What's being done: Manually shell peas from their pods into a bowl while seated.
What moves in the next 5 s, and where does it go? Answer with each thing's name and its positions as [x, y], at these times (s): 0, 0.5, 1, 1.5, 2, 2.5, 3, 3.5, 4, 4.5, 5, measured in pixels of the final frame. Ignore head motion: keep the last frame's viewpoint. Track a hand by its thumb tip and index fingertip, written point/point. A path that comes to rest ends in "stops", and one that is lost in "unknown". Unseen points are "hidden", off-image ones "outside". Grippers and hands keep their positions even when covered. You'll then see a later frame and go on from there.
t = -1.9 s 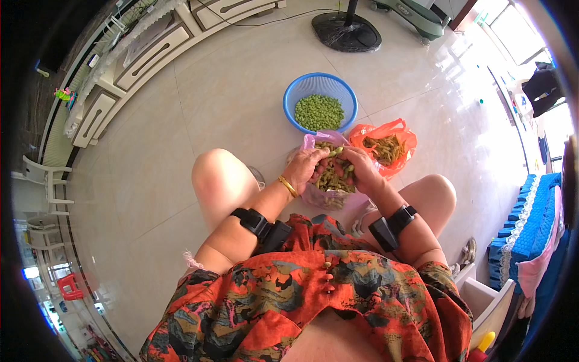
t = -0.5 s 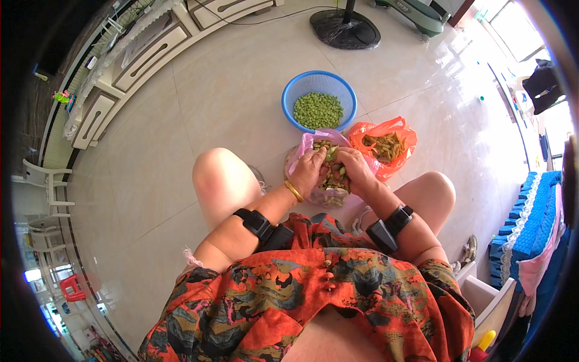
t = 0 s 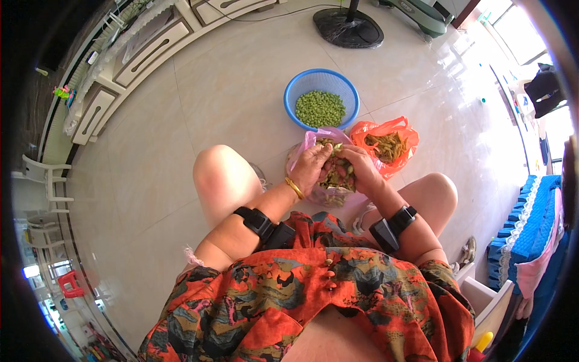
green pea pod: [337, 148] [337, 151] [337, 155] [337, 158] [336, 164] [337, 170] [336, 166] [338, 164] [340, 158] stops
handful of pea pods: [347, 169] [348, 174] [350, 174] [353, 176] [352, 176] [349, 180] [348, 181] [352, 175] [360, 169] [350, 178] [368, 171]
left hand: [329, 144]/[334, 157] [332, 148]/[336, 161] [333, 151]/[338, 159] [337, 162]/[334, 159] [339, 168]/[332, 167] [339, 170]/[332, 171] [336, 164]/[332, 175] [332, 165]/[335, 172] [334, 161]/[335, 170] [335, 156]/[335, 163] [336, 158]/[332, 170]
right hand: [341, 152]/[336, 158] [340, 156]/[336, 161] [341, 158]/[338, 162] [345, 157]/[342, 165] [345, 160]/[341, 167] [344, 166]/[342, 172] [343, 168]/[340, 174] [346, 163]/[345, 169] [356, 148]/[352, 154] [342, 159]/[337, 164] [340, 165]/[338, 166]

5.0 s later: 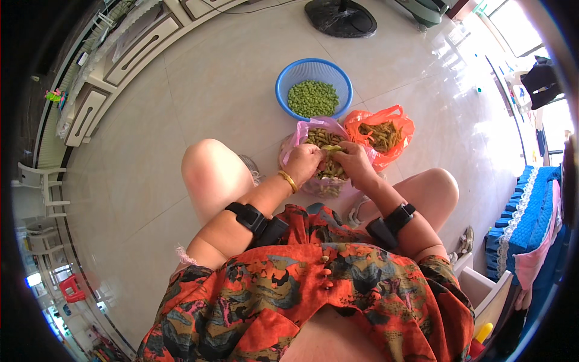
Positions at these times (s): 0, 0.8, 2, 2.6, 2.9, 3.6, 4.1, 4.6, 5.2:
green pea pod: [331, 148] [391, 135] hidden hidden hidden hidden hidden hidden hidden
handful of pea pods: [363, 161] [387, 152] [350, 144] [360, 160] [355, 158] [354, 170] [349, 174] [342, 176] [344, 172]
left hand: [329, 148]/[326, 160] [326, 140]/[330, 144] [341, 143]/[341, 145] [345, 160]/[349, 162] [339, 156]/[340, 159] [332, 145]/[333, 155] [331, 147]/[329, 158] [329, 150]/[330, 160] [337, 146]/[334, 158]
right hand: [334, 154]/[332, 156] [390, 139]/[386, 137] [348, 126]/[339, 128] [361, 136]/[349, 136] [358, 135]/[347, 136] [358, 149]/[353, 152] [345, 154]/[336, 159] [343, 158]/[338, 161] [344, 155]/[342, 162]

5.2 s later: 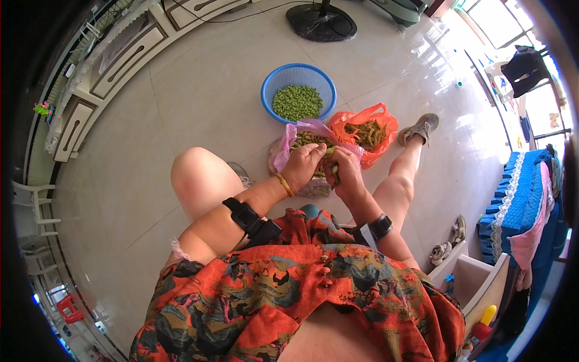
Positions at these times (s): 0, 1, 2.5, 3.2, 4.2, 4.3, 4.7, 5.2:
green pea pod: [329, 151] [328, 154] [377, 134] hidden hidden hidden hidden hidden
green pea pod: hidden hidden hidden [331, 146] [331, 161] stops
handful of pea pods: [334, 170] [338, 174] [381, 154] [345, 165] [341, 176] stops
left hand: [326, 145]/[324, 157] [326, 148]/[324, 160] [323, 164]/[328, 165] [325, 147]/[322, 152] [329, 154]/[326, 165] [326, 154]/[323, 164] [333, 152]/[327, 161] [327, 156]/[324, 166]
right hand: [333, 154]/[331, 160] [331, 155]/[322, 151] [384, 136]/[381, 136] [343, 143]/[332, 147] [335, 160]/[331, 165] [333, 161]/[328, 166] [334, 158]/[331, 166] [333, 163]/[329, 173]

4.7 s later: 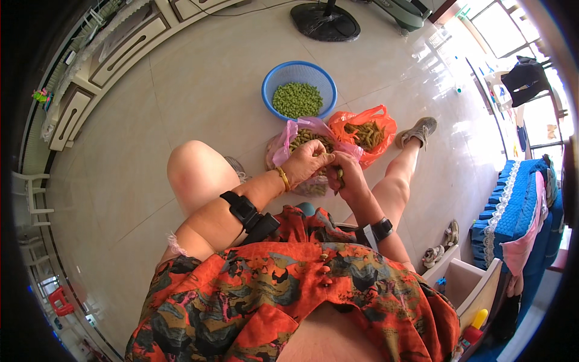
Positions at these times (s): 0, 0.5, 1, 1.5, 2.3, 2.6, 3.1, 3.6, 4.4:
green pea pod: [329, 157] [327, 158] [366, 136] hidden hidden hidden hidden hidden hidden
handful of pea pods: [340, 176] [340, 179] [372, 158] [331, 178] [339, 173] [339, 172] [339, 175] stops
left hand: [334, 151]/[327, 159] [327, 154]/[323, 164] [329, 162]/[327, 165] [336, 161]/[330, 164] [329, 158]/[326, 160] [327, 156]/[325, 164] [325, 148]/[325, 160] [326, 150]/[327, 162] [325, 154]/[326, 164]
right hand: [334, 157]/[331, 164] [333, 161]/[328, 171] [372, 139]/[365, 143] [326, 152]/[322, 157] [334, 151]/[332, 156] [335, 149]/[331, 154] [337, 156]/[332, 159] stops

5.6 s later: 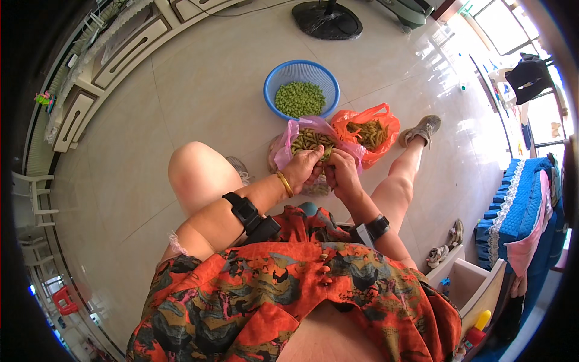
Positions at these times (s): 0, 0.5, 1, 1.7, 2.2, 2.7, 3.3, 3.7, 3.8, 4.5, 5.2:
handful of pea pods: [332, 176] [337, 178] [337, 178] [336, 180] [335, 182] [334, 183] [336, 184] [335, 186] [334, 187] [330, 190] [329, 192]
left hand: [323, 147]/[323, 163] [328, 149]/[325, 166] [331, 150]/[327, 165] [324, 147]/[327, 163] [331, 154]/[326, 166] [330, 154]/[328, 168] [327, 154]/[329, 167] [329, 156]/[328, 170] [329, 156]/[328, 171] [328, 159]/[325, 171] [327, 161]/[324, 172]

